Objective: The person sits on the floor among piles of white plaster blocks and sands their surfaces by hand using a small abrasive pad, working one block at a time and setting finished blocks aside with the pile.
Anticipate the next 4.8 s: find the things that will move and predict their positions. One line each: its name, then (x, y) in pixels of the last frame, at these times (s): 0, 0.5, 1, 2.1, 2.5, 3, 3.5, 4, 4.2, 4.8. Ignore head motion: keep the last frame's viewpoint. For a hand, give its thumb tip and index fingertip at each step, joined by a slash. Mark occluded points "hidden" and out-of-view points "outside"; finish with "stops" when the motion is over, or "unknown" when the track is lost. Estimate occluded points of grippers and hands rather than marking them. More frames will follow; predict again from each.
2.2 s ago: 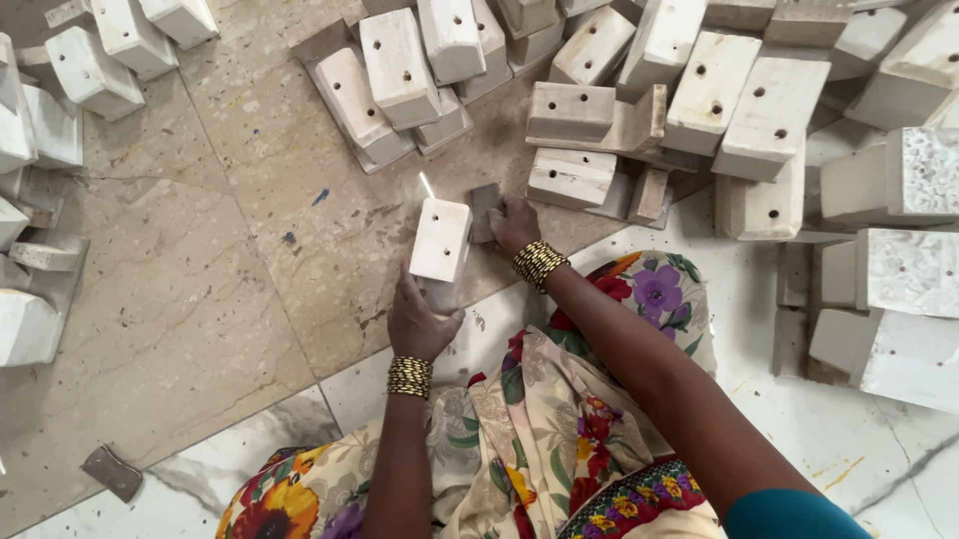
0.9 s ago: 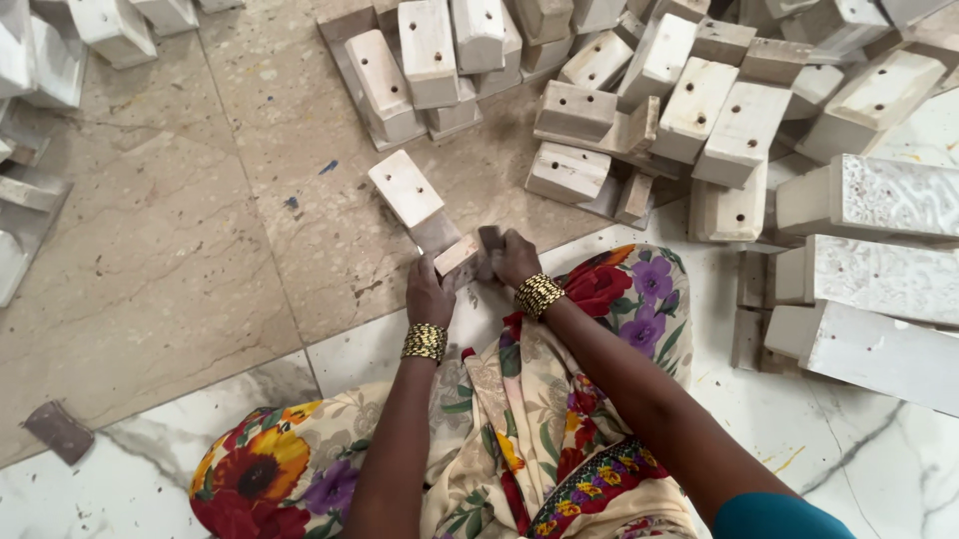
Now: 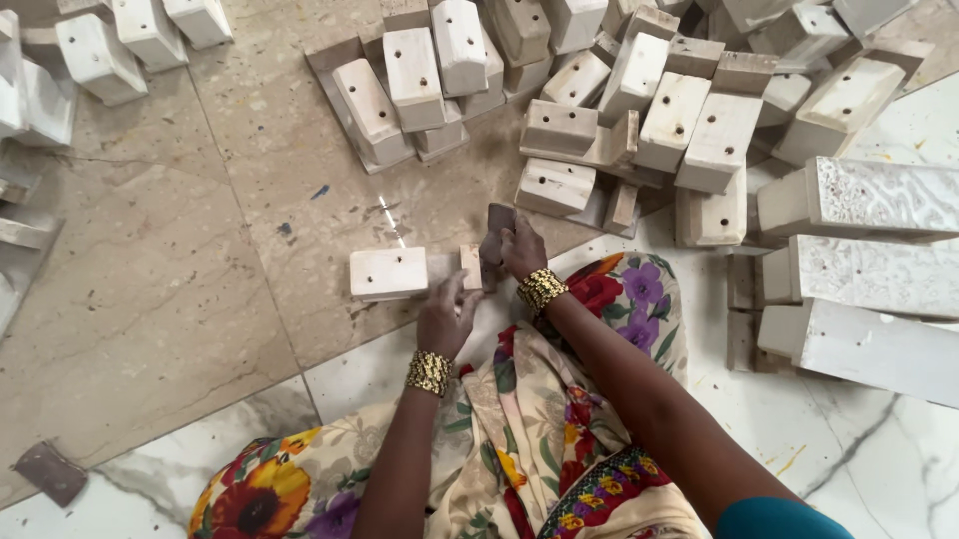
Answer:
dark abrasive pad: (499, 232) (477, 238) (429, 243) (437, 241) (482, 285) (470, 231) (481, 239) (471, 231) (504, 199) (615, 154)
white two-hole block with base: (408, 273) (425, 278) (432, 276) (439, 273) (437, 263) (438, 286) (413, 275) (317, 199) (313, 155) (325, 146)
beige two-hole block with base: (574, 133) (574, 133) (574, 133) (574, 133) (574, 133) (574, 133) (574, 133) (574, 133) (574, 133) (557, 155)
left hand: (478, 288)/(458, 266) (448, 298)/(408, 260) (460, 297)/(411, 264) (458, 295)/(417, 257) (453, 284)/(409, 252) (455, 309)/(415, 268) (434, 296)/(381, 289) (325, 177)/(267, 220) (325, 138)/(277, 158) (543, 195)/(522, 146)
right hand: (501, 227)/(510, 220) (487, 232)/(486, 231) (436, 243)/(440, 231) (446, 242)/(444, 236) (489, 275)/(489, 274) (478, 231)/(479, 228) (490, 235)/(493, 236) (483, 230)/(481, 230) (516, 201)/(514, 199) (623, 161)/(622, 155)

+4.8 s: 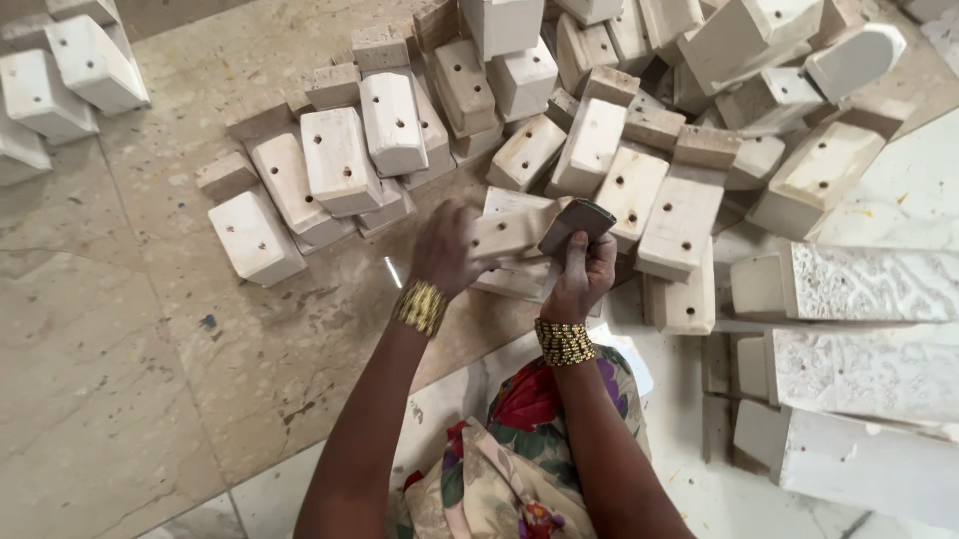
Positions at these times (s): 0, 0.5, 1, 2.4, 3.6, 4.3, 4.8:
dark abrasive pad: (575, 226) (429, 290) (418, 314) (358, 393) (434, 363) (334, 351) (354, 339)
beige two-hole block with base: (509, 232) (387, 344) (399, 337) (396, 335) (407, 333) (407, 332) (403, 325)
left hand: (501, 264)/(475, 215) (401, 363)/(347, 359) (414, 362)/(373, 339) (299, 342)/(345, 327) (401, 352)/(383, 337) (331, 344)/(320, 334) (350, 335)/(335, 323)
right hand: (584, 234)/(583, 227) (441, 291)/(444, 284) (426, 326)/(405, 307) (372, 392)/(356, 373) (439, 362)/(438, 368) (394, 361)/(424, 304) (415, 355)/(410, 293)

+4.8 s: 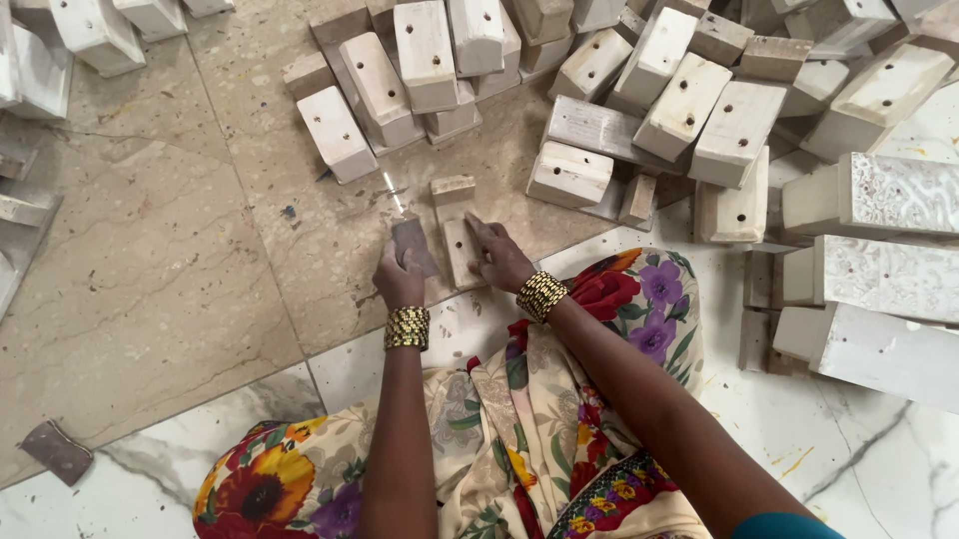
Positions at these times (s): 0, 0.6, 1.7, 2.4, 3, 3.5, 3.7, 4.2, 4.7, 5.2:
dark abrasive pad: (414, 247) (445, 313) (436, 229) (462, 228) (465, 226) (488, 201) (477, 208) (438, 233) (435, 236) (465, 224)
beige two-hole block with base: (460, 237) (454, 238) (442, 252) (445, 273) (445, 268) (373, 215) (321, 135) (323, 82) stops
cream two-hole block with base: (686, 99) (686, 99) (686, 99) (686, 99) (686, 99) (686, 99) (686, 99) (686, 99) (675, 114) (610, 114)
left hand: (411, 242)/(396, 231) (450, 315)/(445, 302) (458, 277)/(421, 250) (452, 294)/(425, 265) (449, 292)/(421, 266) (398, 243)/(354, 241) (334, 140)/(292, 154) (547, 136)/(536, 78) (666, 161)/(608, 118) (559, 165)/(517, 122)
right hand: (468, 268)/(467, 208) (466, 267)/(467, 213) (456, 240)/(442, 224) (474, 228)/(476, 225) (476, 226)/(470, 216) (493, 197)/(495, 192) (485, 204)/(485, 197) (457, 240)/(453, 230) (443, 243)/(442, 230) (453, 241)/(453, 234)

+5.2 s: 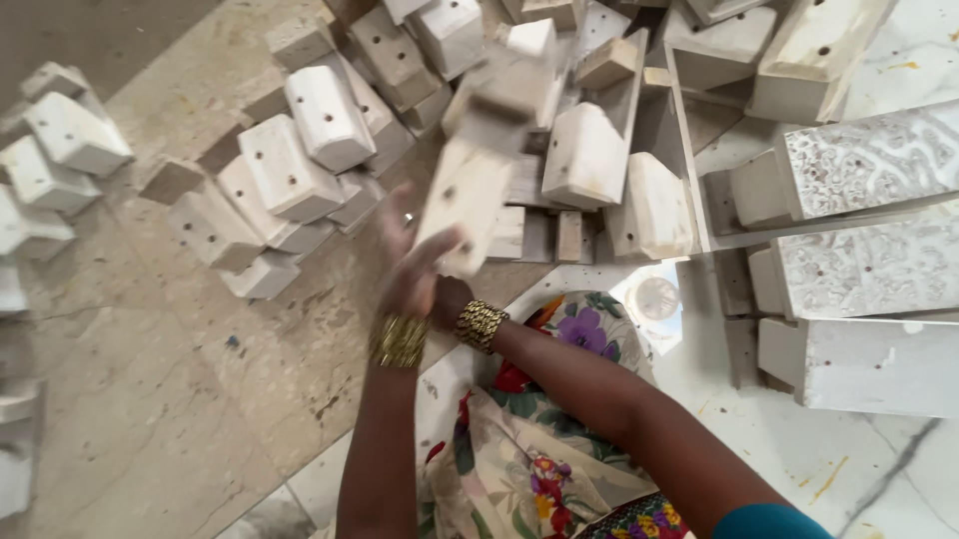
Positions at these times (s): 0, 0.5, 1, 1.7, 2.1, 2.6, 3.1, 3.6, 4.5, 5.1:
dark abrasive pad: (416, 285) (443, 263) (402, 286) (409, 261) (456, 258) (425, 388) (363, 367) (411, 304) (329, 356) (419, 299)
cream two-hole block with base: (474, 183) (395, 350) (387, 337) (392, 343) (371, 333) (372, 335) (374, 309) (382, 327) (373, 312) (420, 285)
left hand: (454, 236)/(412, 190) (393, 366)/(372, 344) (426, 343)/(373, 326) (421, 349)/(369, 330) (405, 333)/(348, 326) (386, 332)/(356, 330) (308, 354)/(353, 316) (399, 326)/(355, 313) (314, 347)/(329, 351) (411, 321)/(405, 298)
right hand: (409, 305)/(409, 296) (451, 265)/(455, 258) (400, 300)/(393, 283) (413, 255)/(407, 245) (460, 247)/(459, 233) (415, 395)/(415, 385) (368, 360)/(366, 342) (409, 285)/(413, 289) (373, 346)/(377, 292) (449, 289)/(434, 245)

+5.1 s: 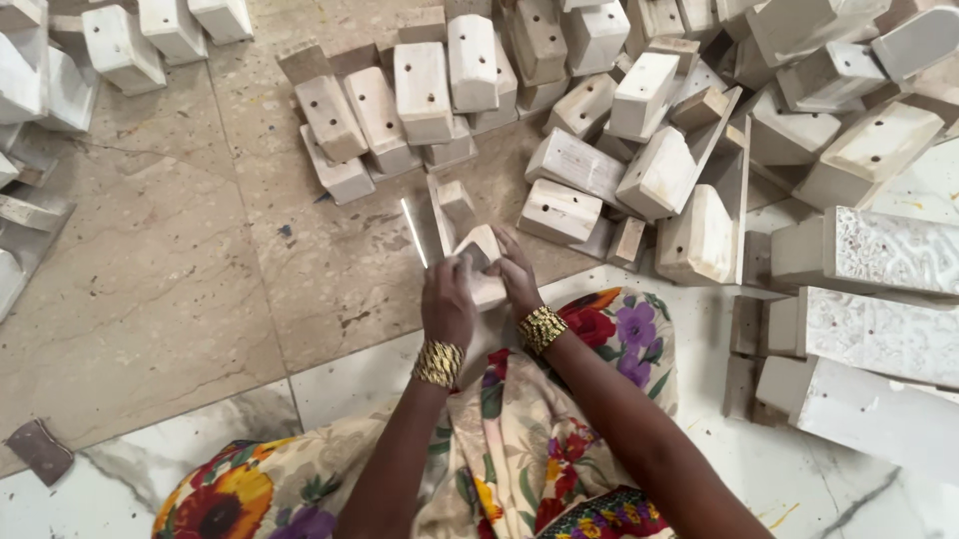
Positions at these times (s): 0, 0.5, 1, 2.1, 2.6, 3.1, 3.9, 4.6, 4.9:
dark abrasive pad: (474, 258) (462, 230) (496, 262) (460, 249) (394, 291) (470, 249) (487, 286) (492, 228) (494, 260)
cream two-hole block with base: (470, 250) (455, 232) (487, 208) (467, 227) (465, 242) (430, 261) (449, 278) (438, 291) (436, 290)
left hand: (459, 275)/(462, 251) (446, 255)/(454, 225) (482, 282)/(491, 257) (446, 229)/(448, 221) (387, 285)/(374, 280) (442, 271)/(398, 248) (450, 311)/(422, 265) (441, 319)/(417, 274) (441, 316)/(414, 271)
right hand: (495, 262)/(492, 221) (505, 246)/(466, 236) (528, 226)/(492, 216) (503, 241)/(476, 232) (447, 285)/(466, 221) (478, 247)/(475, 237) (489, 292)/(497, 289) (504, 232)/(502, 226) (499, 257)/(497, 252)

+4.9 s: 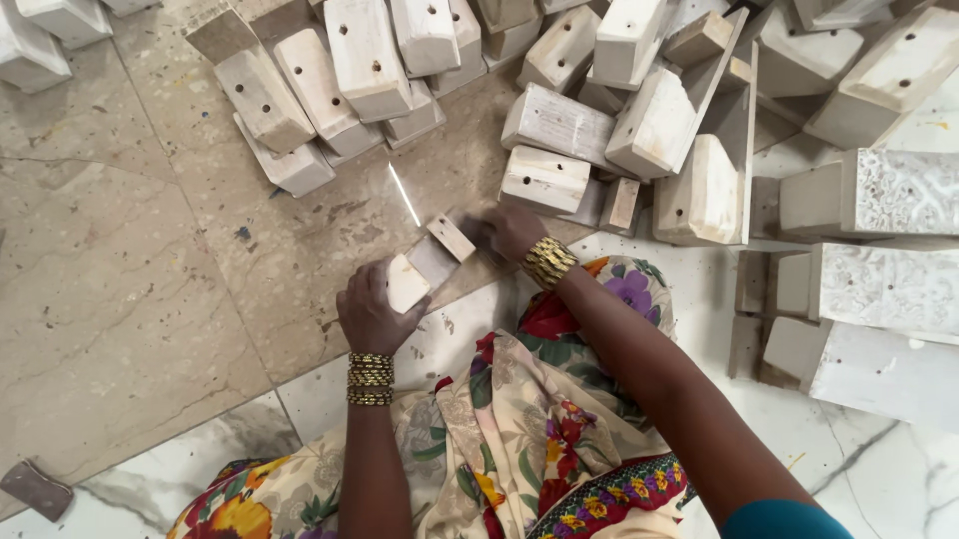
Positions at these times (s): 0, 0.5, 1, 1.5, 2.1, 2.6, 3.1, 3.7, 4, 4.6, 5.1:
dark abrasive pad: (477, 229) (409, 220) (491, 242) (411, 291) (471, 311) (363, 266) (434, 251) (379, 259) (391, 255) (396, 264) (392, 277)
cream two-hole block with base: (417, 274) (407, 266) (418, 249) (426, 235) (431, 246) (429, 236) (452, 242) (295, 61) (292, 77) (302, 62) (302, 62)
white two-hole block with base: (631, 33) (631, 33) (631, 33) (631, 33) (631, 33) (631, 33) (631, 33) (631, 33) (631, 33) (631, 33) (656, 7)
left hand: (427, 298)/(390, 255) (432, 289)/(376, 248) (419, 254)/(392, 237) (325, 257)/(372, 230) (421, 252)/(402, 229) (347, 253)/(358, 251) (432, 253)/(430, 238) (363, 250)/(366, 238) (378, 246)/(384, 236) (383, 260)/(387, 250) (381, 265)/(385, 263)
right hand: (482, 225)/(479, 219) (411, 212)/(407, 205) (500, 232)/(498, 228) (413, 285)/(407, 277) (473, 304)/(467, 298) (406, 259)/(431, 209) (460, 270)/(478, 208) (307, 102)/(314, 4) (277, 47)/outside (448, 67)/(481, 8) (621, 16)/outside

